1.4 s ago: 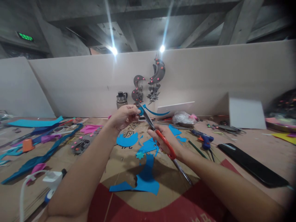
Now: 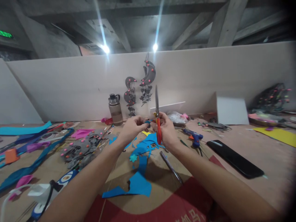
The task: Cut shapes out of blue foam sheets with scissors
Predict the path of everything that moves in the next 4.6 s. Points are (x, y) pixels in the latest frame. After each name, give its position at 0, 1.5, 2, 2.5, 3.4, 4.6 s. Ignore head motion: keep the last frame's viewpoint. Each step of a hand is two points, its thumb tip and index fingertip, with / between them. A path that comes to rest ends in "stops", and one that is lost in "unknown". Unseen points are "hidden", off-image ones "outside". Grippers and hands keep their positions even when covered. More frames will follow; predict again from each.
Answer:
scissors with red and yellow handles: (158, 118) (145, 125) (145, 128) (145, 128) (145, 129) (155, 119)
small blue foam cutout: (148, 122) (132, 112) (133, 113) (133, 114) (133, 114) (141, 121)
left hand: (150, 125)/(147, 127) (133, 113)/(130, 113) (133, 114)/(131, 114) (134, 115)/(131, 116) (135, 114)/(131, 116) (143, 121)/(140, 123)
right hand: (149, 123)/(154, 114) (138, 134)/(141, 126) (138, 132)/(140, 133) (139, 133)/(142, 135) (139, 134)/(144, 136) (145, 122)/(149, 116)

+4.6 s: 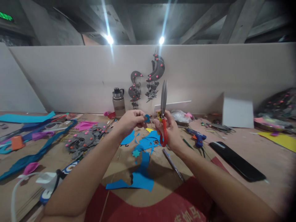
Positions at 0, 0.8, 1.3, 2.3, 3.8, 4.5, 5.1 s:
scissors with red and yellow handles: (163, 117) (171, 115) (159, 118) (154, 125) (154, 125) (152, 125) (151, 125)
small blue foam cutout: (147, 118) (157, 118) (148, 113) (145, 111) (144, 111) (139, 114) (138, 114)
left hand: (149, 118)/(146, 120) (160, 120)/(156, 123) (151, 114)/(148, 116) (148, 112)/(144, 116) (146, 112)/(142, 114) (140, 115)/(138, 116) (140, 115)/(138, 116)
right hand: (153, 120)/(156, 113) (160, 117)/(166, 111) (153, 121)/(155, 123) (146, 129)/(149, 128) (147, 129)/(149, 128) (148, 129)/(150, 132) (147, 132)/(149, 133)

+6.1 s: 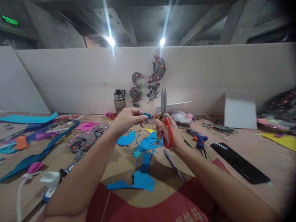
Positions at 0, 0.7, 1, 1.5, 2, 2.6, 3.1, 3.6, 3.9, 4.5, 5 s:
scissors with red and yellow handles: (164, 116) (167, 118) (171, 116) (171, 115) (169, 117) (167, 117) (164, 126) (168, 150) (162, 162) (157, 171) (157, 171)
small blue foam cutout: (147, 116) (152, 122) (155, 121) (156, 120) (155, 120) (155, 122) (144, 128) (140, 135) (145, 132) (160, 138) (151, 135)
left hand: (149, 118)/(146, 119) (154, 126)/(150, 128) (157, 124)/(154, 124) (158, 122)/(154, 125) (157, 122)/(153, 124) (157, 123)/(154, 123) (146, 130)/(142, 128) (143, 137)/(137, 135) (146, 134)/(142, 132) (161, 141)/(158, 140) (153, 136)/(149, 135)
right hand: (155, 120)/(159, 119) (154, 123)/(160, 114) (157, 120)/(164, 113) (159, 119)/(164, 115) (161, 116)/(161, 117) (161, 115)/(161, 119) (156, 126)/(161, 132) (164, 151)/(165, 146) (165, 171)/(160, 163) (158, 140)/(160, 139) (174, 138)/(172, 136)

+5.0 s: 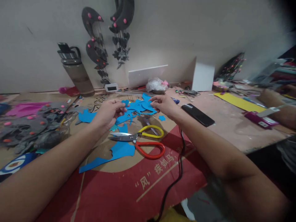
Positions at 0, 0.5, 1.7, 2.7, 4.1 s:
scissors with red and yellow handles: (136, 138) (136, 138) (136, 138) (140, 115) (140, 114)
small blue foam cutout: (125, 104) (119, 98) (110, 97) (112, 101) hidden
large jagged blue foam scrap: (123, 149) (123, 149) (123, 149) (123, 149) (122, 86)
left hand: (127, 105)/(123, 105) (119, 99)/(116, 98) (110, 94)/(109, 96) (114, 103)/(111, 99) (117, 90)/(115, 91)
right hand: (151, 104)/(149, 103) (160, 114)/(158, 114) (141, 119)/(139, 117) (146, 121)/(144, 114) (129, 87)/(128, 90)

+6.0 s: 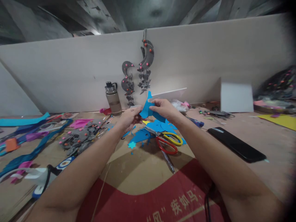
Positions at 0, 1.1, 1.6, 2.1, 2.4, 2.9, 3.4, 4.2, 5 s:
large jagged blue foam scrap: (148, 109) (143, 106) (143, 104) (143, 103) (142, 103) (141, 103) (141, 103) (142, 102) (143, 102)
left hand: (144, 106)/(144, 113) (146, 111)/(144, 110) (145, 109)/(142, 110) (144, 110)/(140, 109) (144, 109)/(139, 111) (145, 109)/(139, 111) (143, 109)/(137, 112) (147, 109)/(142, 112) (139, 104)/(142, 111)
right hand: (149, 108)/(148, 108) (149, 103)/(148, 97) (145, 107)/(150, 108) (145, 108)/(149, 109) (147, 107)/(148, 108) (147, 106)/(150, 108) (146, 105)/(150, 108) (143, 105)/(149, 110) (144, 106)/(148, 110)

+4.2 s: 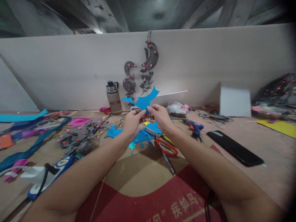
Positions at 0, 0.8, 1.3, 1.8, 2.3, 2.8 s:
left hand: (149, 110)/(144, 112) (141, 104)/(144, 112) (147, 107)/(146, 112) (149, 108)/(147, 112) stops

